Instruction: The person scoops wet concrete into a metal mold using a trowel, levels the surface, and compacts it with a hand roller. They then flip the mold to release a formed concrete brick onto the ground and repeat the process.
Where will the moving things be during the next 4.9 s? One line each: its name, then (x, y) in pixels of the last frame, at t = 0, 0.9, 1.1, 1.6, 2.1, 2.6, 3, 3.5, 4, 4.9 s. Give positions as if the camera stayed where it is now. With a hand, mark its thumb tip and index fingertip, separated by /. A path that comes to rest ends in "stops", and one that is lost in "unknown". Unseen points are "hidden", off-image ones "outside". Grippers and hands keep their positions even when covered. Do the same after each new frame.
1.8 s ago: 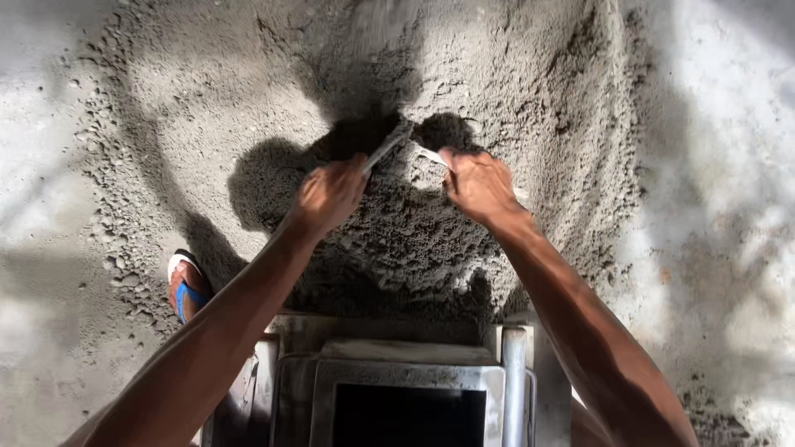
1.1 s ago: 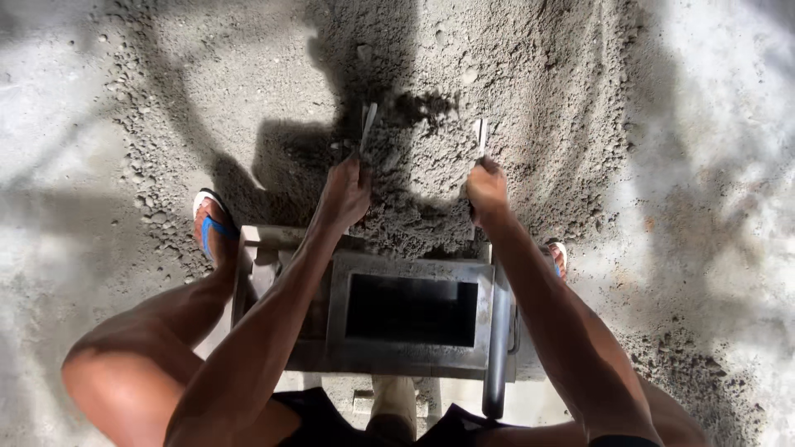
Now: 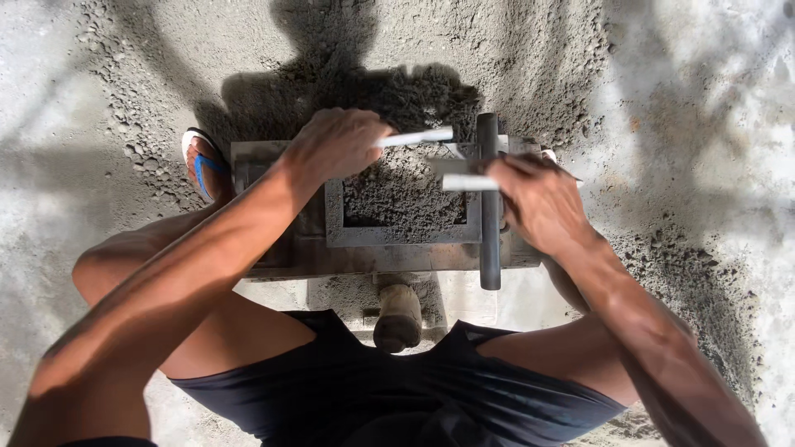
pale metal scraper blade: (404, 140) (309, 118) (310, 110) (355, 158) (406, 183) (329, 46) (310, 71) (357, 156) (422, 176) (394, 35)
pale metal scraper blade: (472, 178) (377, 98) (363, 121) (457, 142) (415, 216) (391, 108) (385, 108) (452, 143) (406, 219) (462, 44)
left hand: (371, 146)/(383, 135) (314, 153)/(293, 137) (326, 148)/(301, 127) (364, 212)/(350, 177) (385, 184)/(413, 176) (326, 59)/(327, 55) (304, 88)/(295, 69) (361, 208)/(350, 171) (395, 189)/(417, 183) (383, 57)/(379, 48)
right hand: (509, 186)/(497, 188) (397, 96)/(396, 84) (414, 136)/(406, 127) (487, 202)/(495, 195) (446, 210)/(439, 205) (409, 100)/(410, 94) (419, 110)/(416, 98) (485, 209)/(493, 220) (446, 214)/(445, 214) (480, 80)/(488, 69)

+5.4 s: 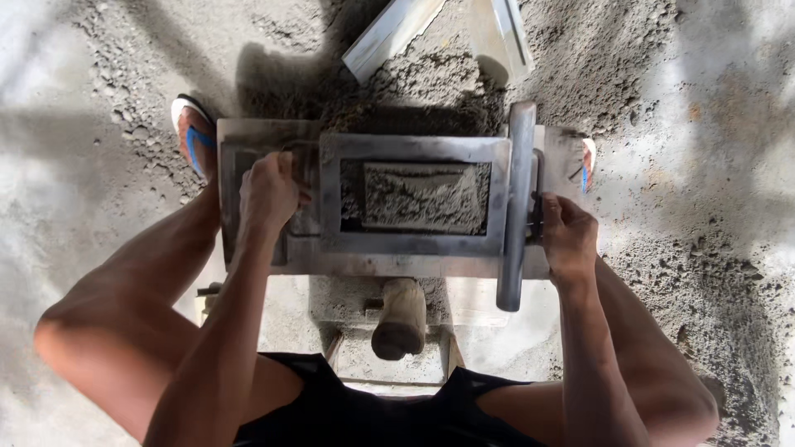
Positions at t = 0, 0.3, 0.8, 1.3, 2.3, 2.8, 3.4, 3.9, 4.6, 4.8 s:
steel pipe: (515, 206) (515, 206) (515, 206) (521, 210) (533, 218) (595, 256) (471, 312) (447, 296) (440, 308) (475, 282)
wooden tamper block: (209, 302) (209, 302) (209, 302) (198, 319) (455, 202) (446, 201) (411, 199) stops
left hand: (286, 158)/(299, 185) (290, 145)/(290, 167) (144, 285)/(124, 281) (220, 317)/(195, 308) (499, 241)/(481, 187) (504, 222)/(484, 190) (377, 257)/(377, 166) (375, 256)/(378, 170) (384, 269)/(373, 173) (382, 258)/(371, 173)
right hand: (547, 199)/(533, 206) (569, 194)/(552, 196) (58, 264)/(63, 259) (95, 333)/(110, 321) (562, 242)/(550, 229) (579, 238)/(560, 224) (465, 286)/(458, 271) (439, 248)/(437, 276) (444, 251)/(422, 283) (476, 280)/(472, 285)

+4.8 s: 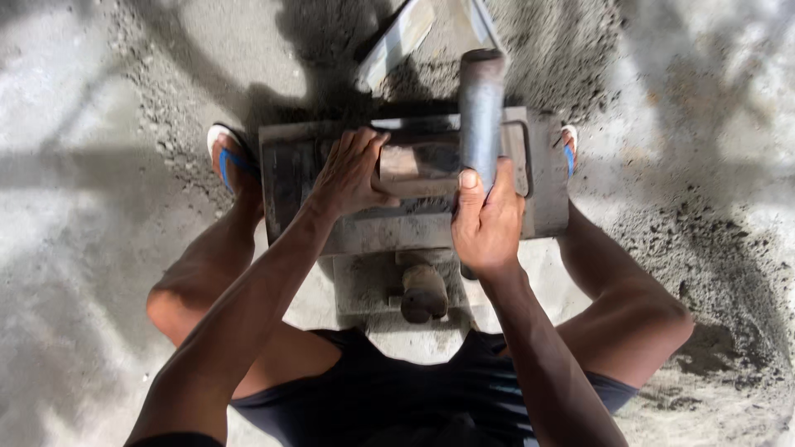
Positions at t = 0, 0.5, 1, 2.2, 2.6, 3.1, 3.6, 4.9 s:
steel pipe: (477, 161) (461, 206) (474, 169) (461, 220) (524, 168) (499, 184) stops
wooden tamper block: (420, 163) (423, 161) (420, 164) (429, 159) (436, 158) (330, 137) (182, 334) hidden
left hand: (402, 210)/(387, 140) (397, 214)/(390, 142) (405, 209)/(387, 140) (410, 200)/(389, 139) (449, 195)/(436, 150) (368, 166)/(332, 123) (225, 327)/(192, 315) (691, 226)/(686, 205)
right hand: (479, 177)/(477, 190) (446, 172)/(441, 221) (479, 182)/(470, 182) (464, 195)/(449, 222) (527, 159)/(533, 166) (379, 151)/(341, 114) (204, 327)/(199, 310) (741, 315)/(759, 303)

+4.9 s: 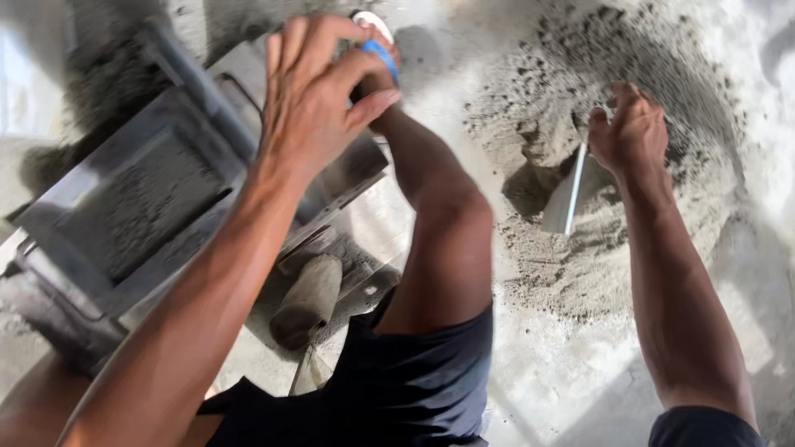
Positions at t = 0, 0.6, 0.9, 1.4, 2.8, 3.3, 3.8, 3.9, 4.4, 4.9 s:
wide gray scraper with dark stripe: (568, 192) (602, 261) (540, 295) (519, 270) (133, 237) (81, 155) (131, 221) (134, 211) (116, 126) (148, 149)
left hand: (405, 106)/(382, 84) (617, 241)/(616, 231) (623, 256)/(616, 249) (603, 227)/(597, 217) outside outside (7, 276)/outside (9, 275)/outside outside outside
right hand: (593, 123)/(605, 98) (589, 277)/(597, 281) (538, 297)/(535, 305) (518, 273)/(509, 282) (152, 265)/(165, 259) (109, 186)/(107, 147) (151, 220)/(144, 137) (162, 209)/(147, 118) (133, 155)/(130, 111) (163, 159)/(167, 134)

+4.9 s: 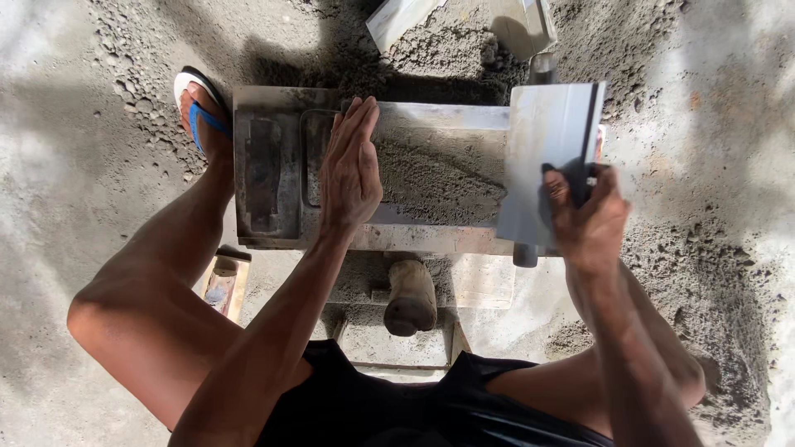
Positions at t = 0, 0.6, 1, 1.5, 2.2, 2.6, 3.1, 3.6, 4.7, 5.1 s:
steel pipe: (527, 248) (527, 248) (527, 248) (527, 248) (527, 248) (527, 248) (527, 248) (527, 248) (527, 248) (555, 199)
wide gray scraper with dark stripe: (549, 164) (352, 180) (491, 182) (548, 119) (539, 173) (336, 134) (748, 266) (668, 355) (696, 366) (713, 373)
dark press plate with handle: (267, 171) (267, 171) (267, 171) (267, 171) (267, 171) (267, 171) (267, 171) hidden (272, 175) (359, 177)
left hand: (369, 148)/(377, 111) (237, 150)/(254, 102) (374, 154)/(381, 116) (383, 151)/(388, 112) (395, 158)/(380, 118) (302, 153)/(333, 93) (743, 250)/(760, 237) (744, 357)/(742, 342) (289, 182)/(252, 188) (397, 217)/(363, 173)
right hand: (552, 179)/(580, 172) (351, 200)/(388, 195) (494, 196)/(561, 162) (559, 144)/(594, 117) (544, 206)/(554, 186) (350, 181)/(355, 169) (756, 319)/(766, 314) (672, 387)/(704, 371) (427, 227)/(424, 205) (569, 228)/(578, 224)

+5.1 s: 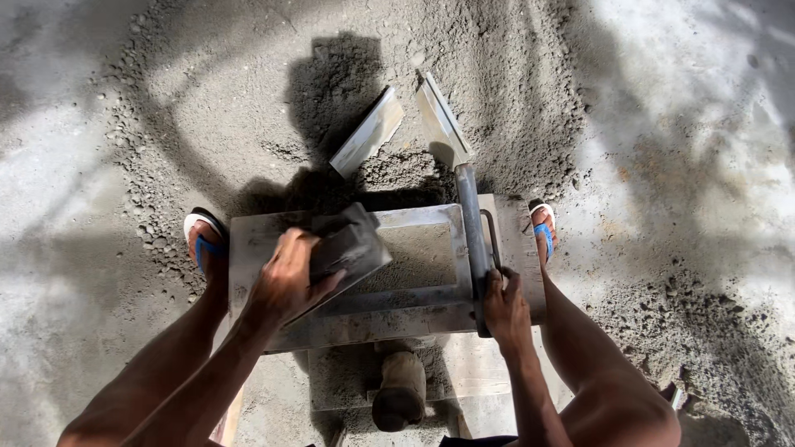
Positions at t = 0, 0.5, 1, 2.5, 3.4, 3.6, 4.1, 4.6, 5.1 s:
steel pipe: (475, 248) (472, 239) (473, 244) (407, 283) (420, 284) (412, 298) (413, 288) (408, 284) (413, 288)
dark press plate with handle: (329, 258) (385, 250) (388, 248) stops
left hand: (348, 280)/(319, 249) (414, 275)/(401, 243) (416, 275)/(404, 236) (369, 297)/(355, 232) stops
right hand: (500, 273)/(512, 270) (498, 265)/(496, 268) (499, 267)/(502, 259) (391, 279)/(385, 300) (412, 274)/(403, 296) (393, 274)/(390, 317) (402, 271)/(403, 297) (406, 273)/(397, 303) (402, 268)/(398, 301)

